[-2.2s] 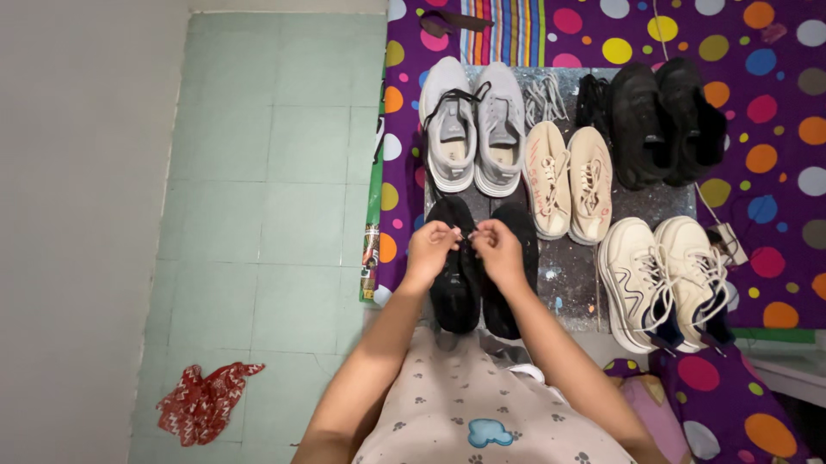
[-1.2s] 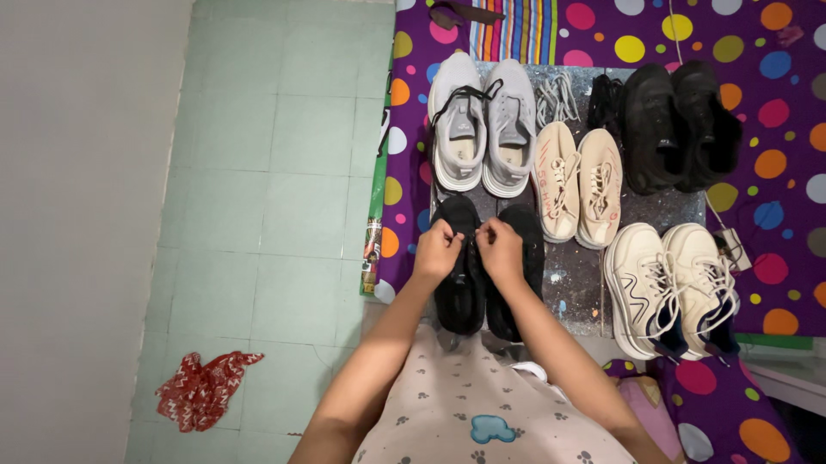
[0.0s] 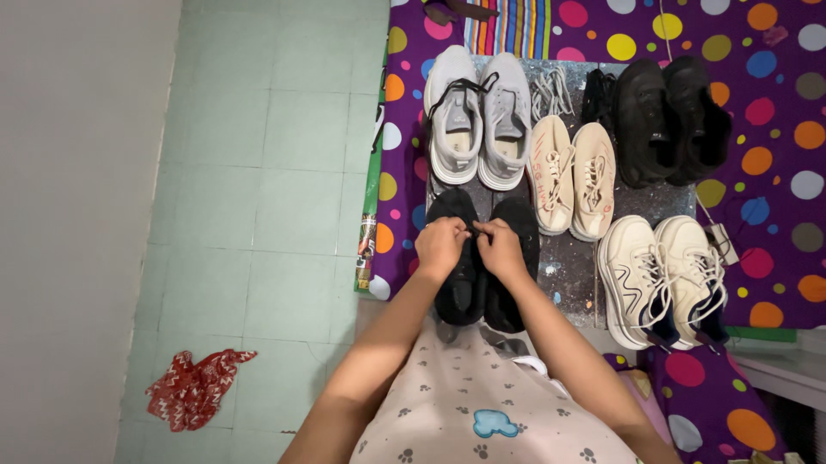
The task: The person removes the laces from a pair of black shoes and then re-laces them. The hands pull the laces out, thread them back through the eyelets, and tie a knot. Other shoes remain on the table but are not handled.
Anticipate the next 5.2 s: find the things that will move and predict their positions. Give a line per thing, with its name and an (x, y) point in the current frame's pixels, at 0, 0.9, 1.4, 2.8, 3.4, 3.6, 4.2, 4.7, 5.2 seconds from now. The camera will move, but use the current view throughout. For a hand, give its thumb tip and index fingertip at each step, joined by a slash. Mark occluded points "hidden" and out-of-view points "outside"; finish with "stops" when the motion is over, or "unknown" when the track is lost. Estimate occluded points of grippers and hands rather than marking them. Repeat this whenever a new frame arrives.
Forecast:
black shoelace: (452, 85) (453, 86) (439, 136) (507, 343) (485, 336) (487, 339) (477, 341) (461, 344) (461, 347)
left hand: (468, 234)/(464, 229) (471, 235)/(464, 236) (466, 273)/(461, 274) outside outside/(496, 463) outside outside/(469, 459) outside outside
right hand: (483, 235)/(476, 223) (479, 233)/(477, 222) (482, 232)/(487, 229) (480, 230)/(483, 215) (475, 236)/(470, 220) (459, 219)/(460, 215) (454, 208)/(457, 206) (473, 235)/(464, 224) (472, 236)/(464, 226)

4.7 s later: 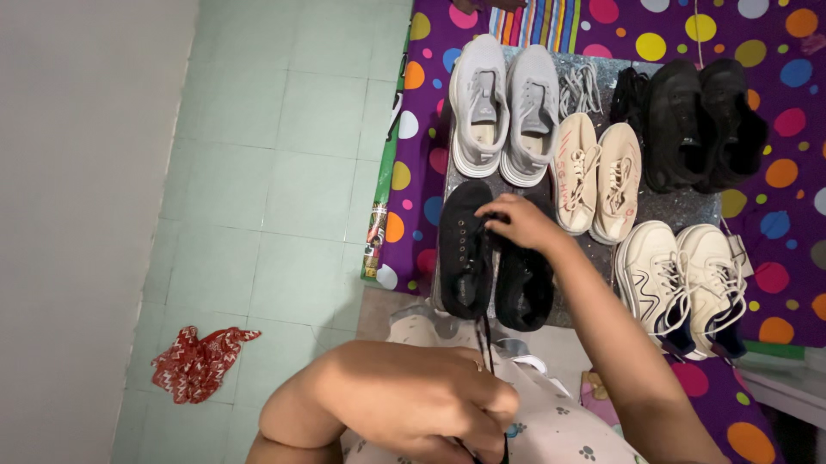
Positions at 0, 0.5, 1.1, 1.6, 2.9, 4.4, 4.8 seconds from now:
black shoelace: (484, 335) (484, 338) (478, 349) (500, 226) (564, 111) (522, 145) (539, 139)
left hand: outside/(473, 458) outside/(459, 458) outside/(420, 460) (499, 262)/(498, 245) (506, 185)/(500, 186) (616, 5)/(627, 11) outside
right hand: (489, 228)/(480, 216) (487, 228)/(479, 218) (497, 222)/(479, 209) (526, 212)/(500, 209) outside (640, 19)/(608, 9) outside

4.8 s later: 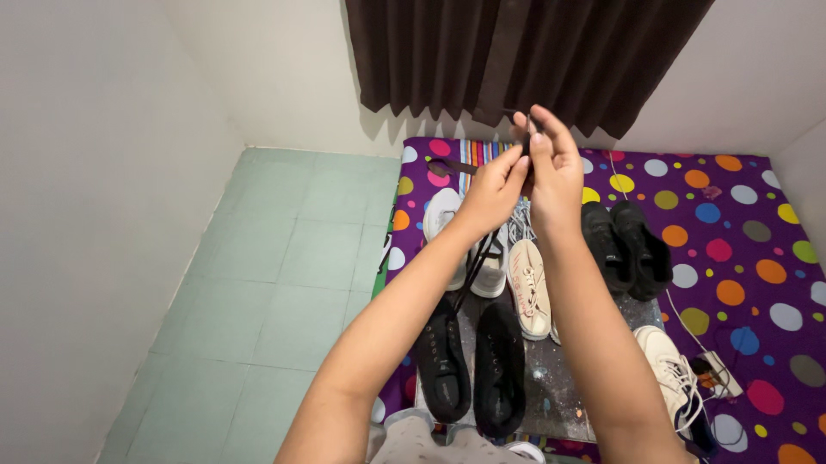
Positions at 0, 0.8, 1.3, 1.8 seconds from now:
black shoelace: (480, 258) (472, 238) (470, 250) (486, 232)
left hand: (528, 158)/(530, 163) (509, 141)/(517, 156) (517, 142)/(528, 132) (513, 147)/(528, 131)
right hand: (540, 133)/(537, 111) (516, 136)/(560, 81) (440, 318)/(447, 313) (458, 310)/(466, 309)

